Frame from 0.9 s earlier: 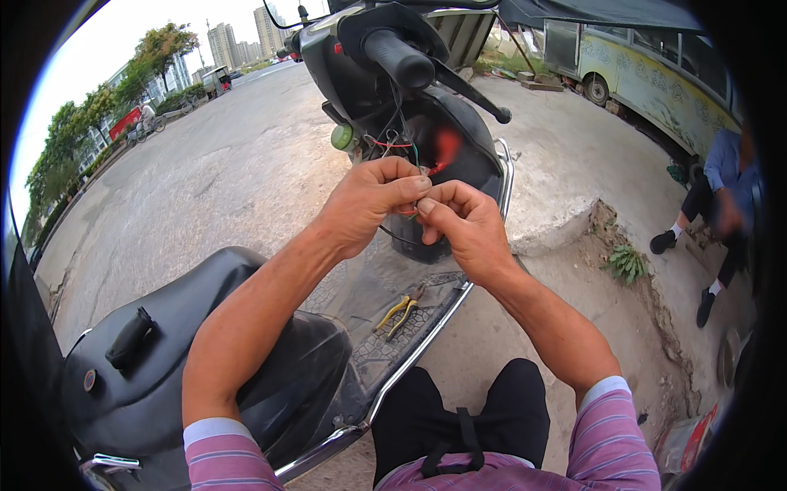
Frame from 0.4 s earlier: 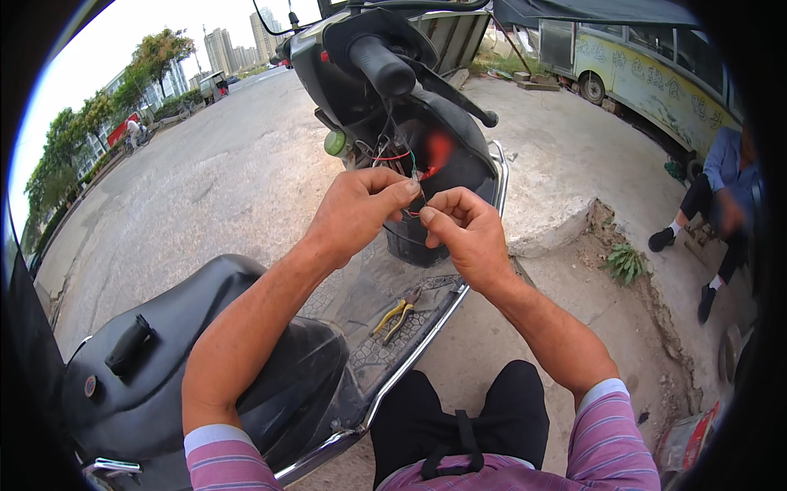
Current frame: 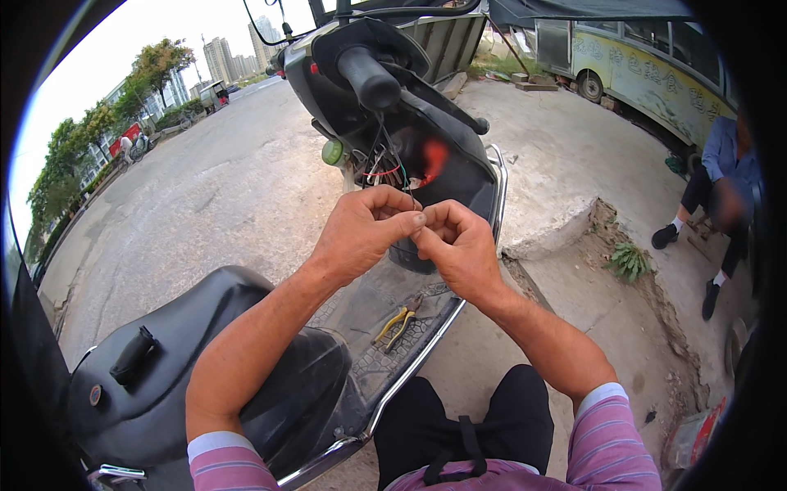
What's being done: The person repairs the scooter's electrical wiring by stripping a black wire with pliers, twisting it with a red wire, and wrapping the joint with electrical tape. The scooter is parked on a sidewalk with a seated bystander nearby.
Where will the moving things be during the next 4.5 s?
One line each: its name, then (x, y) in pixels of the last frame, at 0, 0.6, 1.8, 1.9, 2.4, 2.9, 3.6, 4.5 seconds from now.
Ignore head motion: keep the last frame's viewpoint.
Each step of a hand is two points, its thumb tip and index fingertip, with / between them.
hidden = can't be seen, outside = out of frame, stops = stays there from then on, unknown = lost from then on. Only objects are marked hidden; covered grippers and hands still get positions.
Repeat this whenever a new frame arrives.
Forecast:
thin spliced electrical wires: (416, 211) (406, 218) (399, 223) (399, 223) (402, 226) (415, 226) (404, 210) (437, 205)
left hand: (416, 215)/(412, 211) (402, 203)/(405, 205) (402, 204)/(402, 209) (404, 204)/(401, 210) (403, 204)/(403, 210) (408, 227)/(404, 232) (408, 247)/(404, 246) (289, 246)/(277, 243)
right hand: (413, 227)/(418, 226) (409, 225)/(409, 226) (398, 227)/(398, 228) (399, 228)/(400, 230) (402, 233)/(403, 231) (420, 225)/(420, 225) (419, 199)/(414, 203) (442, 192)/(433, 198)

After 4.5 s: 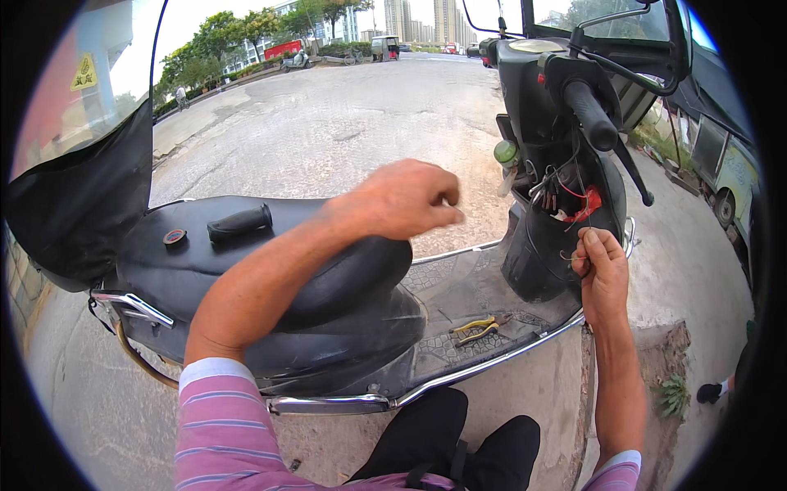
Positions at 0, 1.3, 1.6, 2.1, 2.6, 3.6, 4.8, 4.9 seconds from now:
thin spliced electrical wires: (579, 241) (581, 238) (572, 240) (561, 239) (546, 235) (544, 235) (556, 235) (556, 235)
roll of black electrical tape: (175, 238) (175, 238) (175, 238) (175, 238) (244, 227) (483, 204) (532, 236) (533, 237)
left hand: (449, 208)/(437, 201) (251, 196)/(235, 206) (249, 198)/(233, 206) (259, 198)/(243, 201) (232, 172)/(226, 180) (483, 238)/(492, 190) (541, 263)/(547, 227) (541, 264)/(548, 229)
right hand: (589, 232)/(578, 234) (587, 231)/(578, 237) (578, 234)/(569, 241) (570, 233)/(560, 237) (553, 229)/(544, 232) (544, 232)/(539, 231) (556, 240)/(553, 245) (556, 240)/(554, 245)

